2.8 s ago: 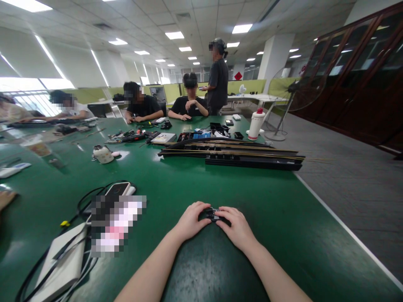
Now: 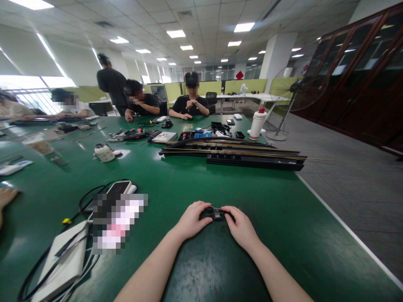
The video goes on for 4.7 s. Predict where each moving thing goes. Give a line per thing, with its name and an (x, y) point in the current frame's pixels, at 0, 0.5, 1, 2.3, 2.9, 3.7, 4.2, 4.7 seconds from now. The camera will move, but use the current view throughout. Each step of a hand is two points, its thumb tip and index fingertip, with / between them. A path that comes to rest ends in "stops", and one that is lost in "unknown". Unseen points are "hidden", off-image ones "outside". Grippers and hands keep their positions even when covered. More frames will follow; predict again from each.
small gray mouse part: (217, 215) (217, 215) (217, 218) (224, 210) (229, 204) (234, 202) stops
right hand: (227, 214)/(220, 210) (227, 214)/(220, 211) (220, 223)/(216, 215) (225, 212)/(225, 207) (229, 208)/(230, 203) (234, 205)/(235, 200) (237, 203)/(238, 199) (238, 203)/(238, 199)

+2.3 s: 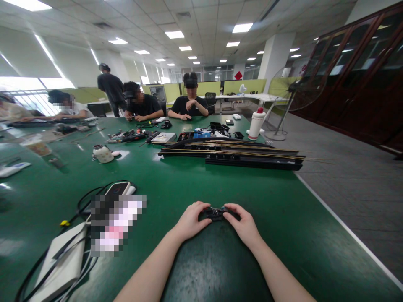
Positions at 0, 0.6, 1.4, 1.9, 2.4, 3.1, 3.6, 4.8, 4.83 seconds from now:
small gray mouse part: (224, 210) (228, 204) (233, 202) (235, 201) (235, 201) (234, 201) (231, 202) (216, 217) (216, 217)
right hand: (225, 213)/(224, 207) (228, 209)/(229, 203) (233, 205)/(234, 200) (236, 203)/(237, 199) (237, 203)/(237, 199) (236, 203)/(237, 199) (231, 206)/(231, 200) (218, 221)/(213, 215) (218, 222)/(213, 215)

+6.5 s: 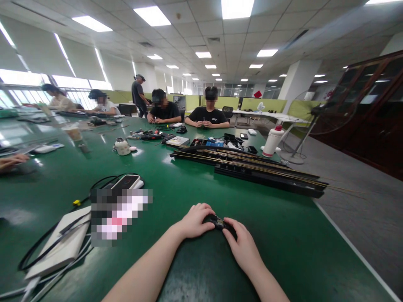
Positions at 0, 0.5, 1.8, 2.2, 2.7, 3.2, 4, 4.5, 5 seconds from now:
small gray mouse part: (220, 224) (220, 224) (223, 226) (228, 222) (234, 217) (240, 214) (243, 215) (242, 214) (227, 221)
right hand: (226, 229)/(223, 220) (227, 229)/(223, 220) (225, 230)/(222, 224) (229, 226)/(228, 219) (234, 221)/(235, 216) (241, 217)/(243, 214) (244, 217)/(247, 213) (242, 217)/(244, 213) (228, 226)/(227, 218)

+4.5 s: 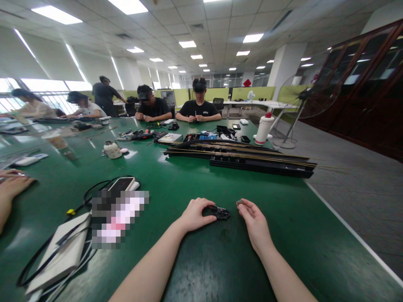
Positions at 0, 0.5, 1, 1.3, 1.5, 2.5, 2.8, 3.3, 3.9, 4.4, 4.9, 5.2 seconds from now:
small gray mouse part: (239, 202) (225, 210) (221, 215) (220, 213) (220, 213) (220, 213) (220, 213) (220, 213) (222, 217) (229, 208) (238, 203) (241, 201)
right hand: (239, 204)/(241, 200) (226, 214)/(225, 207) (224, 221)/(220, 210) (226, 220)/(223, 205) (227, 219)/(223, 206) (226, 218)/(223, 207) (226, 218)/(223, 207) (226, 218)/(223, 207) (222, 223)/(219, 216) (229, 213)/(229, 207) (236, 205)/(239, 202) (240, 204)/(243, 201)

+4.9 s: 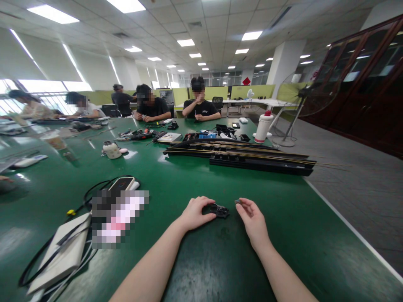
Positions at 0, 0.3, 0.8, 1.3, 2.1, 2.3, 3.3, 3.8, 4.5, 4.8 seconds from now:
small gray mouse part: (237, 201) (241, 200) (243, 200) (242, 200) (220, 213) stops
right hand: (236, 204)/(239, 201) (240, 202)/(243, 199) (244, 202)/(247, 198) (241, 202)/(244, 198) (221, 217)/(218, 211) (221, 217)/(218, 211) (225, 216)/(222, 206) stops

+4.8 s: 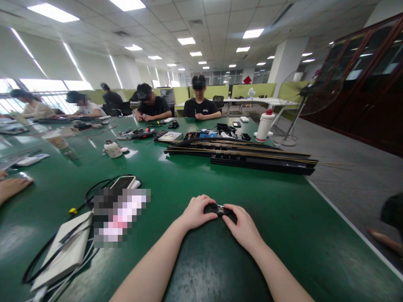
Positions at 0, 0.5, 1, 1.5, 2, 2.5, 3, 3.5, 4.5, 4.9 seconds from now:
small gray mouse part: (220, 211) (221, 215) (221, 215) (226, 208) (233, 202) (239, 200) (240, 199) (240, 199) (221, 213) (221, 211)
right hand: (226, 216)/(223, 207) (223, 219)/(220, 212) (222, 219)/(220, 213) (227, 213)/(226, 207) (232, 206)/(234, 201) (238, 203)/(241, 199) (241, 202)/(243, 197) (240, 202)/(242, 198) (223, 218)/(218, 211) (223, 219)/(220, 206)

